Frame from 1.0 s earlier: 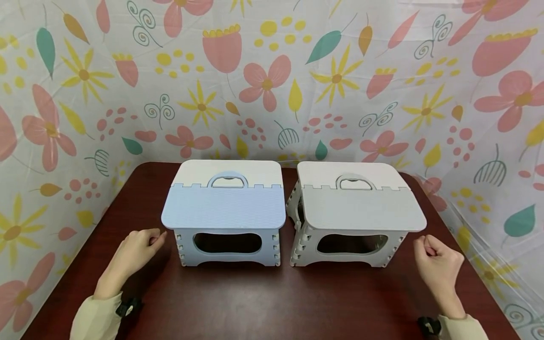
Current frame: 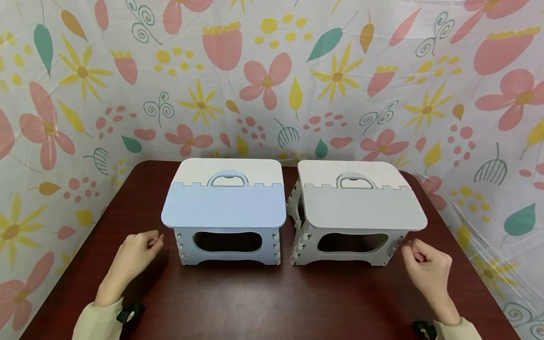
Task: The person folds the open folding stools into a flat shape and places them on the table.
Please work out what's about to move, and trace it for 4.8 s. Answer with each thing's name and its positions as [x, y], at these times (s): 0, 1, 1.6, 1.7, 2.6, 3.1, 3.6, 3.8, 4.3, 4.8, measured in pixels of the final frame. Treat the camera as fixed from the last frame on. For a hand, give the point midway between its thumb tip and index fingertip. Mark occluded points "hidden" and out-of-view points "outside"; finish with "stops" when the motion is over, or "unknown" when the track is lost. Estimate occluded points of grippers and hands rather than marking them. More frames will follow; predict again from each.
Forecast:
left hand: [164, 243] [165, 247] [169, 249] [168, 249] [168, 251] [174, 251] [176, 249] stops
right hand: [426, 254] [402, 261] [382, 264] [379, 264] [363, 268] [347, 269] [338, 269] [335, 269] [326, 271] [318, 266]

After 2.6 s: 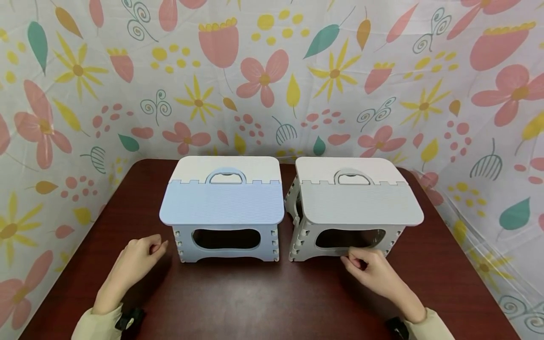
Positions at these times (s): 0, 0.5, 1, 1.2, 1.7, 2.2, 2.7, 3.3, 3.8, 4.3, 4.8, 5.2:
left hand: [168, 249] [173, 249] [175, 247] [176, 246] [176, 246] [177, 246] [177, 244] [184, 240] [190, 233] [199, 237] [203, 238] [206, 238]
right hand: [361, 264] [345, 265] [336, 265] [333, 265] [324, 267] [316, 262] [304, 250] [294, 246] [285, 245] [281, 237] [274, 237] [271, 238]

